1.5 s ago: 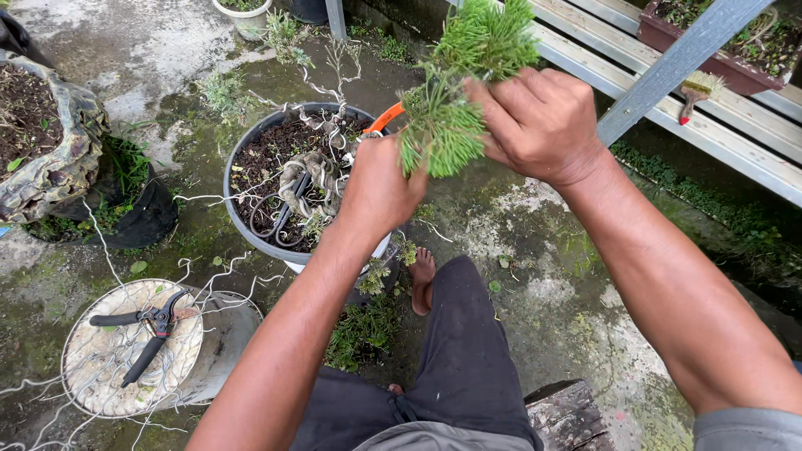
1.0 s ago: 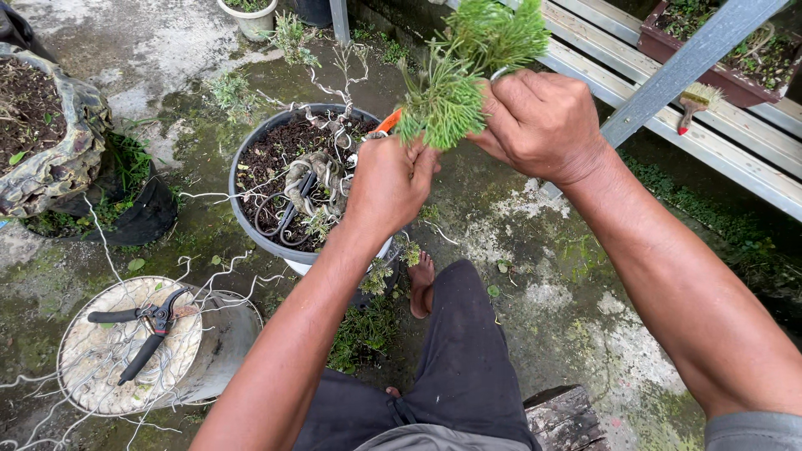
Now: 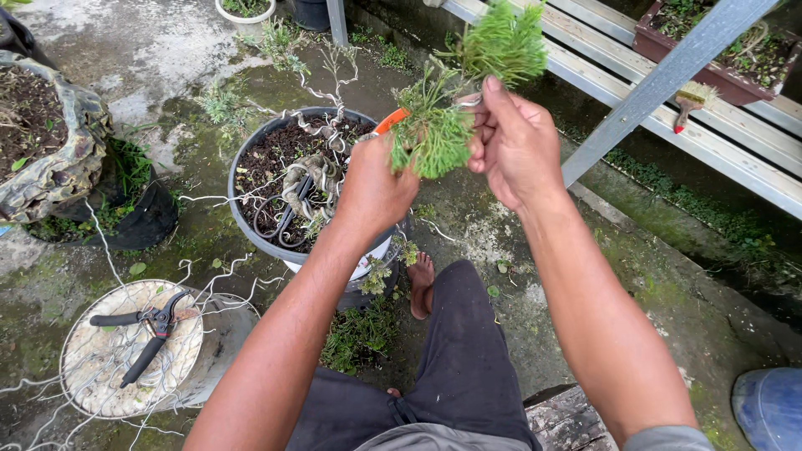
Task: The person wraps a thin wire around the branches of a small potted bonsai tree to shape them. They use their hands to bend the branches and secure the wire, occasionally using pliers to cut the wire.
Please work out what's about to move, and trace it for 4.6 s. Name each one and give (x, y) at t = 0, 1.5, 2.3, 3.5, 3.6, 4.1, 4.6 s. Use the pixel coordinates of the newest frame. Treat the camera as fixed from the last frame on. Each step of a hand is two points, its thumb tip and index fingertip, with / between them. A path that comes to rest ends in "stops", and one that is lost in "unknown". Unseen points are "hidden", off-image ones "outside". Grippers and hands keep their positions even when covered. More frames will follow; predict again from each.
bonsai branch with green foliage: (461, 94) (474, 102) (479, 102) (469, 109) (469, 109) (465, 121) (466, 118)
thin silver shaping wire: (469, 103) (483, 98) (473, 115) (474, 136) (468, 140) (442, 153) (451, 149)
left hand: (412, 154)/(410, 171) (387, 160)/(401, 141) (401, 155)/(381, 140) (375, 156)/(379, 161) (379, 152)/(380, 158) (385, 139)/(392, 137) (371, 144)/(389, 144)
right hand: (486, 83)/(467, 106) (498, 105)/(457, 118) (436, 159)/(436, 157) (428, 157)/(419, 168) (423, 155)/(415, 170) (402, 159)/(399, 171) (430, 167)/(429, 156)

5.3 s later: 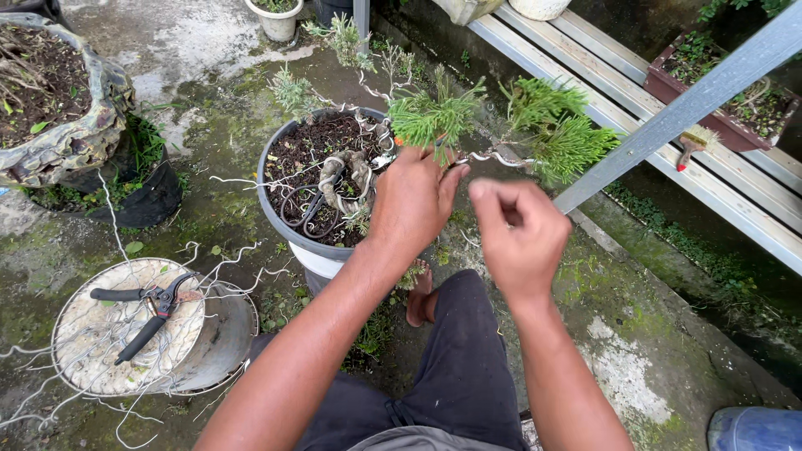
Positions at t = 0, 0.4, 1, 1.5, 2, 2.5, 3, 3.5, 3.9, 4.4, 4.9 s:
thin silver shaping wire: (491, 157) (486, 158) (495, 150) (492, 155) (503, 149) (501, 155) (506, 172) (499, 165) (499, 164) (500, 167) (500, 170)
left hand: (460, 169)/(451, 162) (466, 174)/(465, 180) (477, 137)/(473, 175) (478, 132)/(474, 173) (490, 144)/(476, 175) (497, 144)/(484, 174) (492, 146)/(482, 172) (493, 151)/(491, 175) (489, 155)/(486, 179) (483, 157)/(480, 181) (482, 151)/(477, 174)
right hand: (477, 183)/(480, 195) (494, 164)/(507, 153) (501, 155)/(501, 149) (502, 158)/(493, 157) (510, 161)/(511, 149) (505, 170)/(495, 183) (506, 209)/(487, 222) (510, 164)/(486, 176) (509, 160)/(485, 176) (513, 168)/(492, 187) (515, 166)/(487, 173)

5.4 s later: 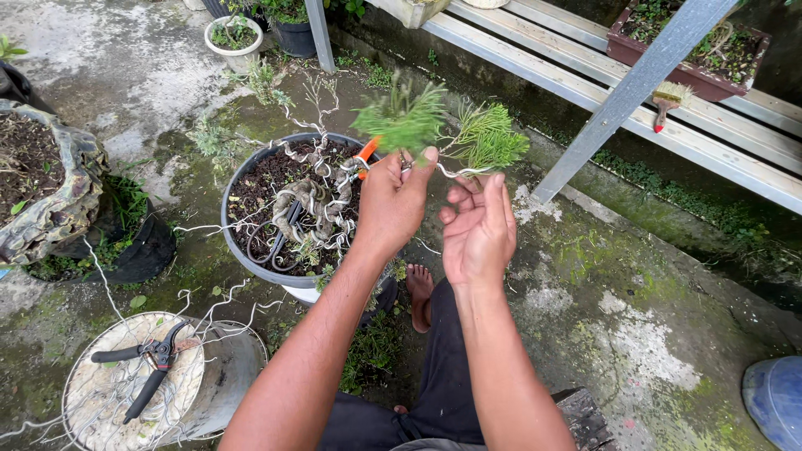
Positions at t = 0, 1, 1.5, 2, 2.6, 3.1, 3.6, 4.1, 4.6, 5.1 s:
bonsai branch with green foliage: (445, 138) (439, 138) (433, 116) stops
thin silver shaping wire: (457, 173) (440, 167) (442, 156) (442, 161) (444, 157) (440, 154) (438, 152) (442, 159) (439, 157) (446, 163)
left hand: (425, 152)/(417, 185) (429, 154)/(417, 207) (420, 139)/(414, 174) (423, 143)/(410, 188) (423, 140)/(414, 183) (421, 142)/(414, 181) (422, 136)/(416, 178) (422, 141)/(414, 180) (421, 139)/(422, 172) (425, 145)/(419, 177)
right hand: (499, 177)/(478, 171) (474, 175)/(473, 162) (495, 165)/(472, 157) (464, 139)/(454, 158) (468, 138)/(454, 135) (468, 143)/(473, 138) (459, 131)/(469, 120) (459, 139)/(472, 124) (470, 138)/(471, 134) (462, 144)/(474, 125)

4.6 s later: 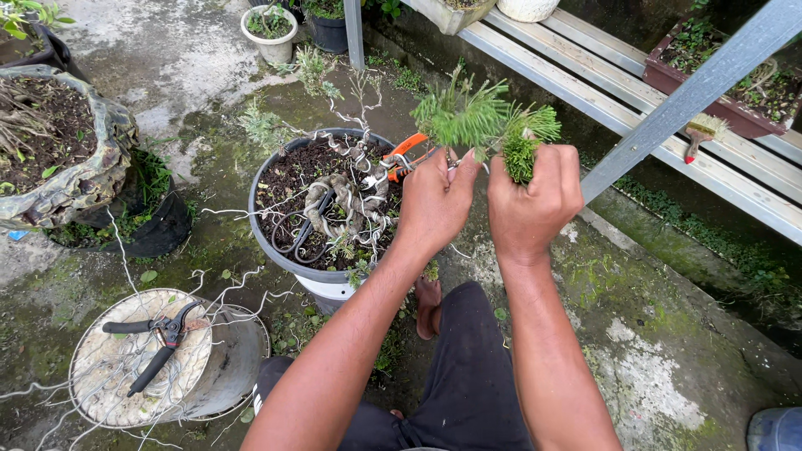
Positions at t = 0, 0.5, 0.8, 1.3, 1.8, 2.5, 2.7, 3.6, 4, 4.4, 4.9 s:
bonsai branch with green foliage: (489, 125) (491, 127) (493, 123) (495, 120) (488, 119) (498, 121) (499, 124) (502, 131) (503, 134) (496, 119) (497, 122)
right hand: (519, 149)/(522, 145) (513, 154)/(529, 136) (512, 151)/(519, 129) (514, 162)/(522, 128) (524, 171)/(515, 137) (539, 177)/(505, 145) (506, 132)/(494, 162) (513, 157)/(501, 185) (509, 169)/(500, 187) (502, 162)/(503, 185) (512, 165)/(496, 145)

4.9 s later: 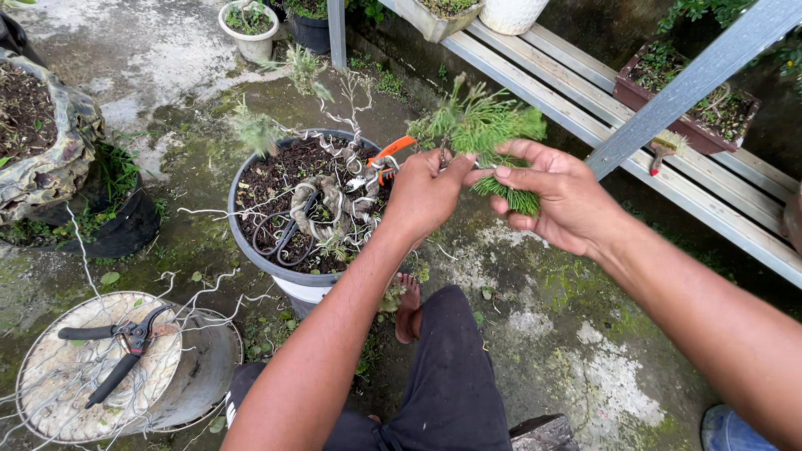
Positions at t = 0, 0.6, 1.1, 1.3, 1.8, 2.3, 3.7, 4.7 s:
left hand: (469, 160)/(463, 190) (462, 153)/(461, 185) (463, 157)/(451, 188) (461, 158)/(453, 189) (463, 149)/(472, 158) (467, 150)/(455, 175) (467, 159)/(452, 191) (455, 154)/(452, 191)
right hand: (500, 174)/(484, 154) (506, 178)/(495, 183) (524, 188)/(508, 168) (527, 181)/(517, 160) (545, 188)/(506, 91) (514, 208)/(568, 156) (524, 177)/(539, 158) (520, 179)/(501, 178)

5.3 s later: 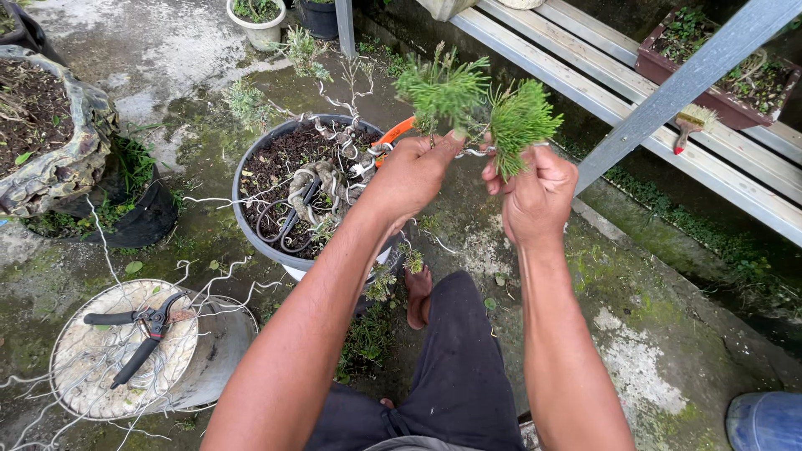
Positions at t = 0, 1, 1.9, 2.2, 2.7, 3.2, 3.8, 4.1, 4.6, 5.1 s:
bonsai branch with green foliage: (482, 113) (487, 140) (477, 138) (483, 137) (489, 129) (486, 132) (481, 118) stops
thin silver shaping wire: (474, 153) (450, 167) (439, 164) (447, 161) (451, 159) (453, 164) (451, 149) stops
left hand: (458, 132)/(464, 167) (401, 152)/(403, 163) (317, 179)/(311, 161) (324, 191)/(322, 166) (329, 184)/(330, 163) (340, 188)/(336, 169) stops
right hand: (522, 146)/(500, 152) (488, 185)/(484, 191) (435, 174)/(415, 161) (428, 181)/(418, 156) (434, 179)/(418, 147) (431, 183)/(417, 161) (432, 172)/(420, 157) (433, 167)/(414, 144) (435, 165)/(423, 151) (428, 167)/(414, 147)

